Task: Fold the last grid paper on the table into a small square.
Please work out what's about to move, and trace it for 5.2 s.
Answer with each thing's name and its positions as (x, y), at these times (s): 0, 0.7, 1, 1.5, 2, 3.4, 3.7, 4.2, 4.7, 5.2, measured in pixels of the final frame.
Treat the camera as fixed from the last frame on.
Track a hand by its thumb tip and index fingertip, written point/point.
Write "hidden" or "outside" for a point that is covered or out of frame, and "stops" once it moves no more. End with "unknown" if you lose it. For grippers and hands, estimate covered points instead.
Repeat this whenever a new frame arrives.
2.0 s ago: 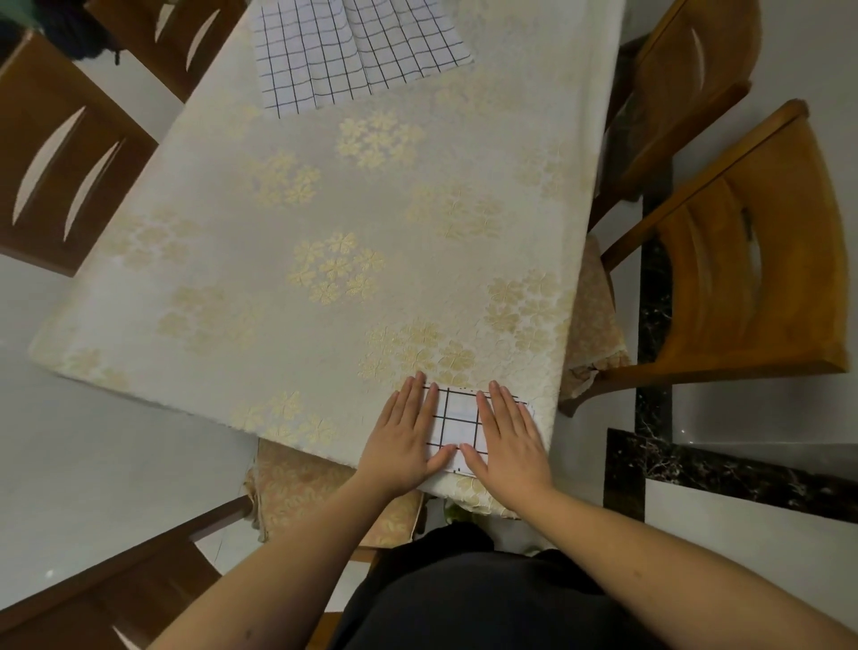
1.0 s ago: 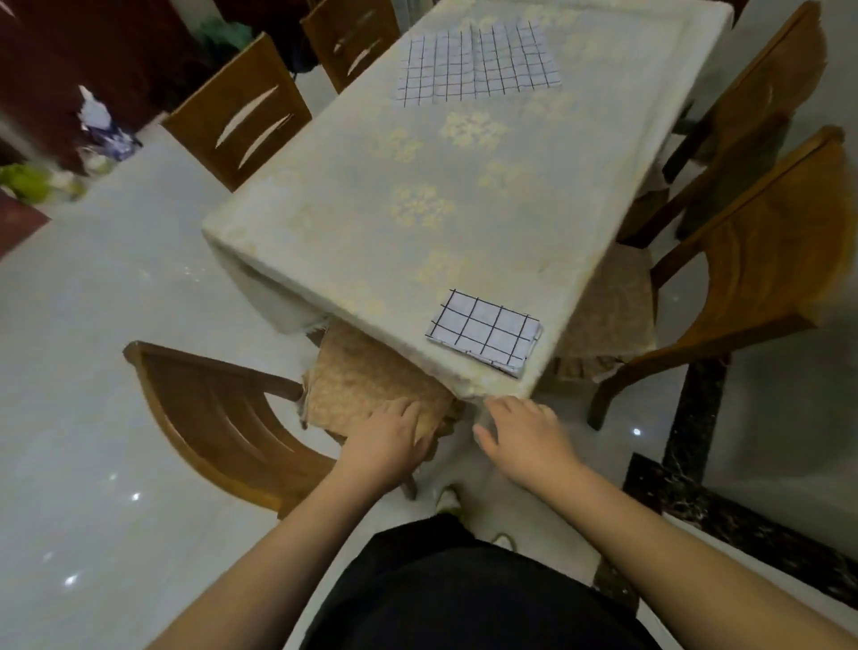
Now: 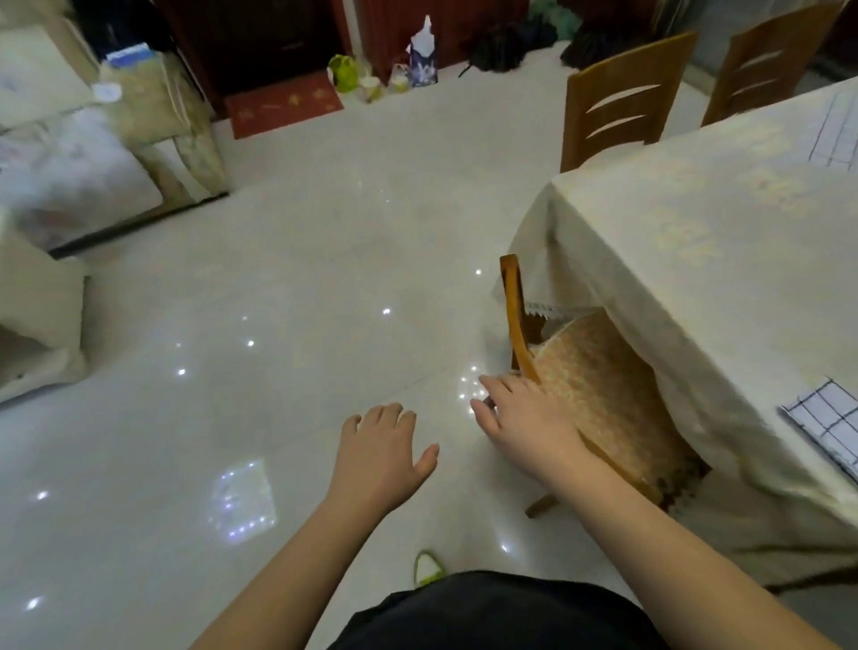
left hand: (437, 443)/(410, 422) (386, 300)/(381, 282) (386, 225)/(380, 215) (366, 135)/(368, 127) (438, 93)/(445, 90) outside outside outside outside outside
right hand: (475, 398)/(480, 376) (398, 275)/(404, 260) (402, 221)/(412, 208) (387, 130)/(398, 125) (454, 83)/(465, 79) outside outside outside outside/(809, 3) (849, 21)/(851, 46)

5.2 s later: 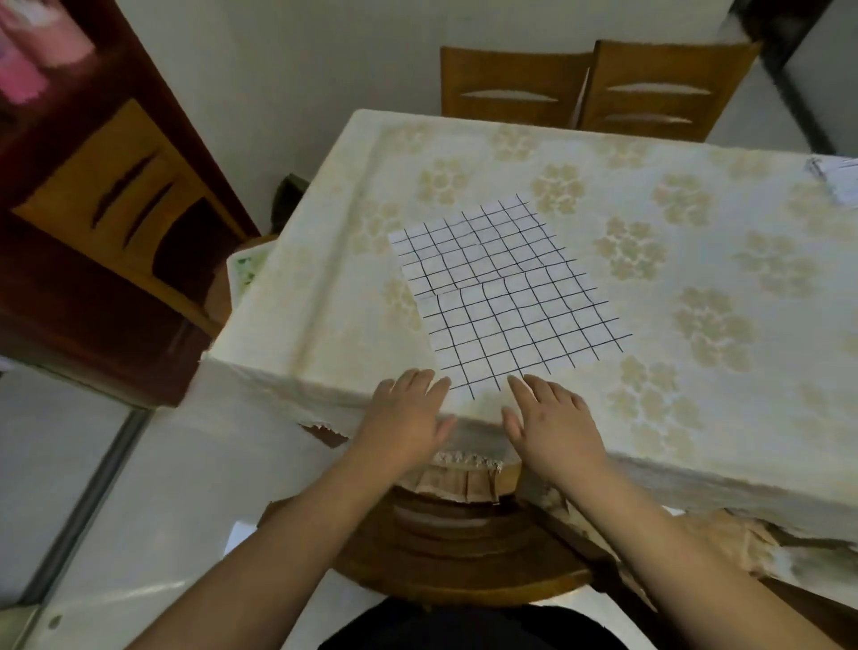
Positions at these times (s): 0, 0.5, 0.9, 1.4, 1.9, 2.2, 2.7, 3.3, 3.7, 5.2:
white grid paper: (500, 291) (500, 291) (488, 288) (480, 284) (483, 190) (491, 232) (477, 325) (479, 330) (507, 342) (522, 364)
left hand: (453, 411)/(447, 371) (459, 304)/(450, 295) (444, 309)/(439, 294) (428, 290)/(426, 291) (412, 155)/(413, 156) (405, 245)/(407, 243) (389, 357)/(384, 337) (392, 340)/(385, 333) (462, 325)/(463, 314) (492, 327)/(479, 326)
right hand: (508, 410)/(517, 387) (533, 323)/(522, 297) (532, 289)/(523, 264) (531, 271)/(529, 267) (559, 160)/(555, 160) (537, 264)/(537, 260) (522, 388)/(541, 371) (561, 398)/(563, 391) (546, 415)/(548, 410) (565, 378)/(571, 392)

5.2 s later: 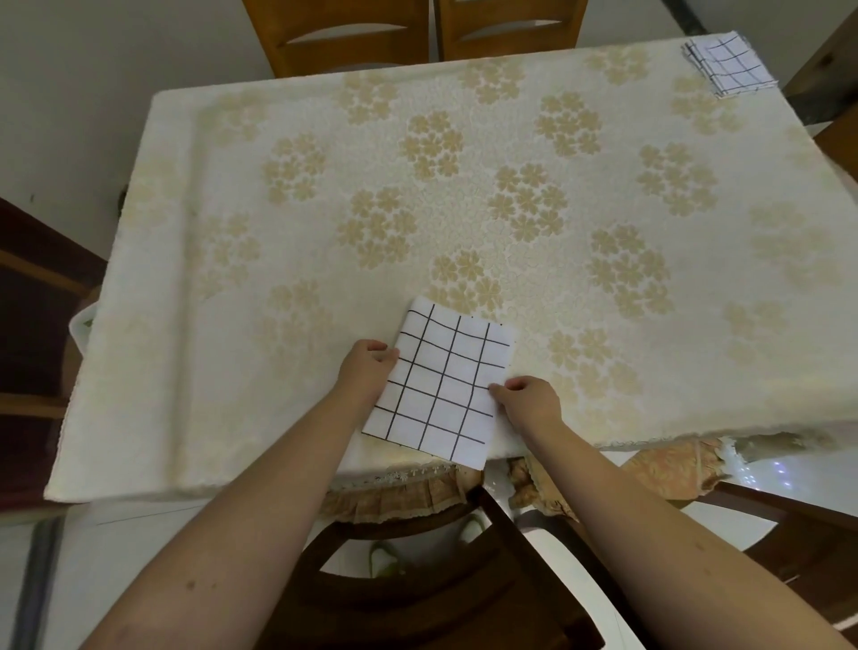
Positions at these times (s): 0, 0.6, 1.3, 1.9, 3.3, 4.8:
white grid paper: (442, 382) (449, 391) (440, 395) (440, 400) (426, 427) (433, 435)
left hand: (397, 347)/(384, 347) (406, 370)/(404, 372) (398, 432)/(383, 415) (382, 425)/(377, 417) (360, 393)/(386, 400) (377, 431)/(373, 416)
right hand: (493, 383)/(503, 400) (506, 391)/(516, 388) (458, 405)/(465, 380) (475, 402)/(474, 385) (516, 381)/(502, 374) (473, 423)/(468, 424)

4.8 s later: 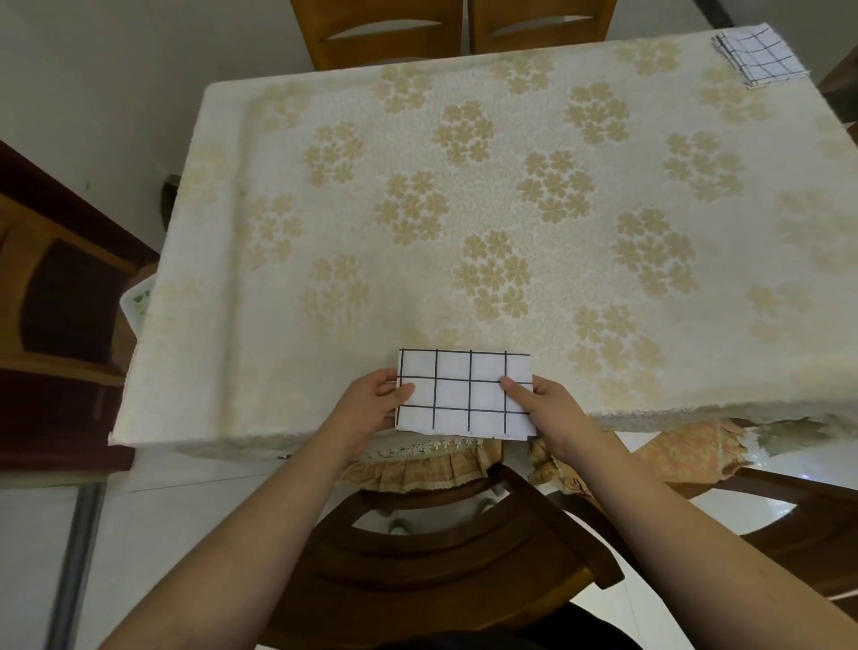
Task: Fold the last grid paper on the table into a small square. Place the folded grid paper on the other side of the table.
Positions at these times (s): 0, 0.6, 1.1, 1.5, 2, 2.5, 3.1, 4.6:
white grid paper: (464, 393) (457, 442) (563, 598) outside outside outside outside outside
left hand: (412, 386)/(407, 375) (387, 434)/(385, 410) (496, 507)/(503, 500) outside outside outside outside outside
right hand: (501, 381)/(496, 385) (511, 437)/(536, 477) outside/(653, 637) outside outside outside outside outside

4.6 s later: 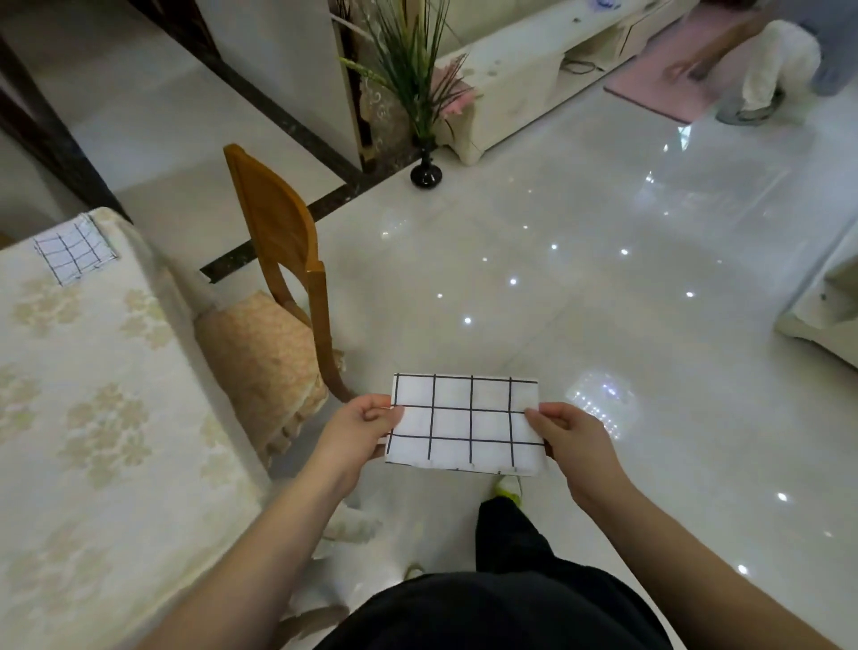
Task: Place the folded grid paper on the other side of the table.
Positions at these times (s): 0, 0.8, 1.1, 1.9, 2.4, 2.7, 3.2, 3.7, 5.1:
white grid paper: (465, 423) (438, 200) (399, 139) (325, 72) (229, 85) (182, 96) (111, 126) (71, 173) (70, 246)
left hand: (402, 410)/(399, 407) (384, 201)/(386, 203) (350, 147)/(350, 141) (288, 80)/(291, 88) (205, 102)/(208, 108) (160, 112)/(163, 116) (108, 148)/(109, 149) (74, 197)/(75, 202) (81, 247)/(55, 268)
right hand: (526, 411)/(527, 411) (479, 184)/(479, 180) (436, 121)/(434, 120) (344, 51)/(343, 53) (235, 62)/(234, 63) (185, 75)/(185, 79) (99, 106)/(96, 111) (48, 154)/(48, 161) (75, 234)/(58, 259)

